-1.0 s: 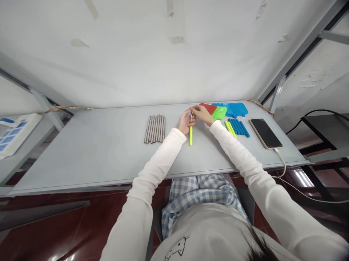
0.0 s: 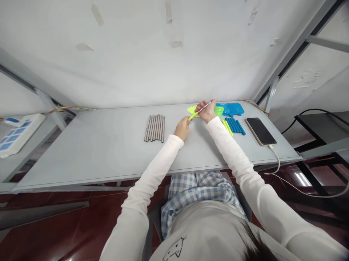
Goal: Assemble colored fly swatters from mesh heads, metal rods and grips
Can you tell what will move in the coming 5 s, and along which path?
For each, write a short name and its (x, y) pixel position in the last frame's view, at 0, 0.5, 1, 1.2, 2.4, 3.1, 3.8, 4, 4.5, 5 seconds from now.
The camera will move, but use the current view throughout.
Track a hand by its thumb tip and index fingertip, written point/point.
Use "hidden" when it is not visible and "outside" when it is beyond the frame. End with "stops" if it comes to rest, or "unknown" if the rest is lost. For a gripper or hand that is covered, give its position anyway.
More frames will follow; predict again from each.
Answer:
yellow grip: (193, 116) (192, 118) (194, 125) (196, 124) (188, 133) (173, 122) (207, 122) (225, 124) stops
metal rod: (204, 107) (201, 104) (198, 113) (200, 111) (210, 101) (180, 127) (184, 127) (181, 128) hidden hidden
left hand: (189, 120)/(193, 121) (192, 124)/(192, 124) (194, 124)/(191, 130) (195, 123)/(193, 129) (188, 128)/(183, 138) (175, 125)/(174, 121) (186, 128)/(186, 127) (182, 127)/(182, 126) (175, 128)/(174, 123) (174, 128)/(175, 122)
right hand: (212, 99)/(207, 101) (203, 87)/(200, 102) (199, 104)/(203, 111) (198, 97)/(204, 107) (224, 80)/(229, 87) (181, 116)/(180, 117) (205, 116)/(206, 115) (219, 118)/(219, 114) (217, 121)/(220, 116) (210, 122)/(211, 115)

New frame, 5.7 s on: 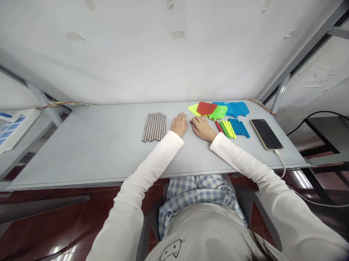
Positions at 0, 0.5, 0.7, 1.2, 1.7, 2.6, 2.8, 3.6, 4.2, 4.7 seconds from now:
metal rod: (165, 127) (165, 127) (171, 125) (187, 121) (189, 121) (193, 122) (196, 121) (195, 123) (195, 127) (194, 123)
red grip: (219, 128) (219, 128) (219, 128) (219, 128) (219, 128) (219, 128) (219, 128) (219, 128) (214, 128) (207, 108)
left hand: (185, 122)/(187, 115) (180, 121)/(182, 117) (168, 119)/(169, 116) (183, 121)/(183, 121) (173, 120)/(171, 119) (190, 115)/(187, 120) (190, 118)/(188, 123) (189, 126)/(192, 122) (189, 128)/(192, 126) (187, 121)/(190, 124)
right hand: (193, 126)/(190, 123) (193, 127)/(190, 123) (193, 127)/(190, 123) (193, 126)/(190, 123) (194, 126)/(191, 123) (229, 132)/(231, 132) (229, 131)/(232, 132) (227, 130)/(228, 130) (215, 132)/(218, 130) (214, 111)/(211, 108)

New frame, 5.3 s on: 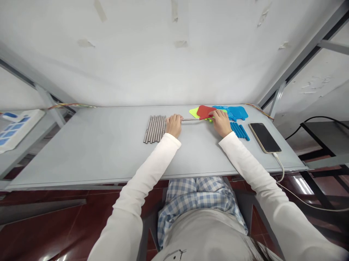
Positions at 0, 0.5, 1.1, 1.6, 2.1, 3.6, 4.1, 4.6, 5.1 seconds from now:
metal rod: (189, 120) (181, 125) (177, 117) (198, 120) (196, 123) (191, 116) (192, 119) (193, 121) (194, 123)
red grip: (207, 118) (197, 122) (195, 123) (185, 125) (183, 124) hidden hidden hidden hidden
red mesh swatter head: (206, 112) (206, 112) (206, 112) (205, 111) (206, 111) (214, 112) (216, 115) stops
left hand: (180, 119)/(182, 121) (188, 122)/(191, 124) (191, 121)/(193, 120) (189, 125)/(189, 124) (188, 124)/(189, 121) (181, 119)/(184, 116) (183, 121)/(186, 118) (185, 124)/(188, 121) (187, 125)/(189, 122)
right hand: (212, 117)/(209, 115) (203, 122)/(201, 121) (198, 126)/(197, 124) (203, 113)/(208, 107) (202, 115)/(212, 105) (221, 109)/(221, 109) (219, 114)/(219, 110) stops

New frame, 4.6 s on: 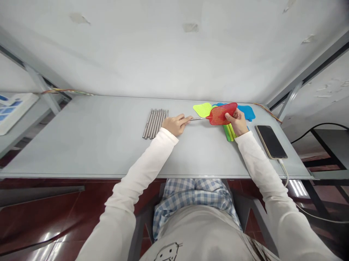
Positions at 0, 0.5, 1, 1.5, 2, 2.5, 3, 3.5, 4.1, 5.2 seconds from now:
yellow grip: (230, 133) (230, 133) (230, 133) (230, 133) (230, 133) (230, 133) (230, 130) (226, 123) (211, 120) (204, 122)
metal rod: (197, 119) (198, 121) (194, 121) (178, 113) (127, 118) stops
red grip: hidden hidden hidden (166, 118) (113, 136) (117, 134) stops
red mesh swatter head: (222, 114) (223, 114) (218, 116) (201, 102) (137, 104) stops
metal rod: (166, 124) (166, 124) (166, 124) (166, 124) (166, 124) (168, 121) (170, 118) (183, 126) (184, 117) (184, 117)
left hand: (189, 122)/(191, 118) (191, 123)/(193, 119) (190, 122)/(190, 120) (173, 116)/(171, 114) (127, 122)/(125, 122) (170, 125)/(169, 123) (173, 123)/(172, 119) (185, 125)/(185, 120) (181, 111)/(183, 114) (197, 118)/(199, 119)
right hand: (225, 114)/(225, 110) (225, 114)/(225, 110) (221, 115)/(221, 111) (225, 112)/(225, 108) (224, 118)/(219, 118) (233, 131)/(232, 131) (228, 133)/(232, 134) (222, 127)/(225, 127) (212, 122)/(212, 122) (208, 125)/(208, 124)

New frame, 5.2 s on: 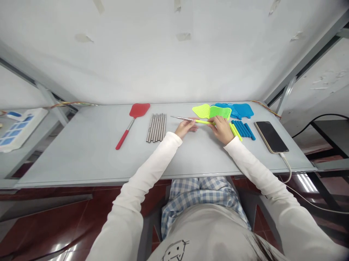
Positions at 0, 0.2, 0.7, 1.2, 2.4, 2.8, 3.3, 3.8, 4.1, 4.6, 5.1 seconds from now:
yellow grip: (203, 122) (199, 123) (190, 123) (182, 122) (185, 124) (185, 124) (183, 123) (179, 122) (177, 122) (170, 127) (163, 133)
yellow mesh swatter head: (202, 111) (202, 111) (201, 110) (203, 109) (210, 105) (219, 100) (218, 101) (218, 105) (215, 101) (216, 115) (213, 117)
metal rod: (184, 118) (181, 112) (189, 105) (191, 108) (198, 117) (197, 117) (196, 116) (195, 118) (191, 114) (194, 122) (186, 126)
left hand: (196, 119)/(199, 119) (194, 117)/(195, 121) (188, 115)/(191, 118) (186, 118)/(188, 119) (189, 124)/(189, 123) (188, 123)/(188, 122) (187, 123)/(187, 121) (188, 122)/(189, 121) (184, 120)/(182, 120) (190, 126)/(188, 123) (183, 127)/(181, 126)
right hand: (208, 124)/(208, 124) (205, 123)/(205, 124) (198, 120)/(205, 110) (204, 116)/(208, 112) (215, 111)/(220, 108) (218, 109)/(220, 105) (216, 111)/(218, 106) (212, 116)/(215, 111) (217, 108)/(216, 106) (221, 106)/(220, 109) (214, 109)/(214, 108)

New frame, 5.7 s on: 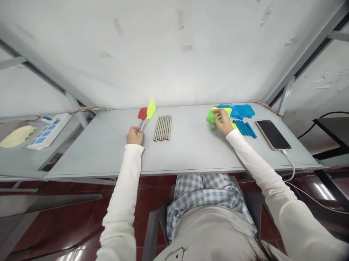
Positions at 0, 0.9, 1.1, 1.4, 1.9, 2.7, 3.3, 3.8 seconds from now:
green grip: (215, 127) (215, 127) (215, 127) (214, 127) (215, 125) (217, 133) (209, 113) (211, 116)
metal rod: (170, 128) (170, 128) (170, 128) (170, 128) (172, 124) (175, 121) (193, 116) (189, 116)
left hand: (142, 132)/(141, 129) (140, 134)/(135, 130) (138, 133)/(133, 129) (160, 127)/(161, 126) (174, 127)/(173, 127) (179, 125)/(179, 123) (190, 113)/(188, 114) (184, 113)/(182, 115)
right hand: (214, 117)/(212, 113) (220, 115)/(216, 115) (222, 115)/(217, 115) (216, 123)/(211, 124) (211, 124)/(215, 125) (220, 135)/(222, 134) (213, 114)/(212, 113) (214, 116)/(213, 116)

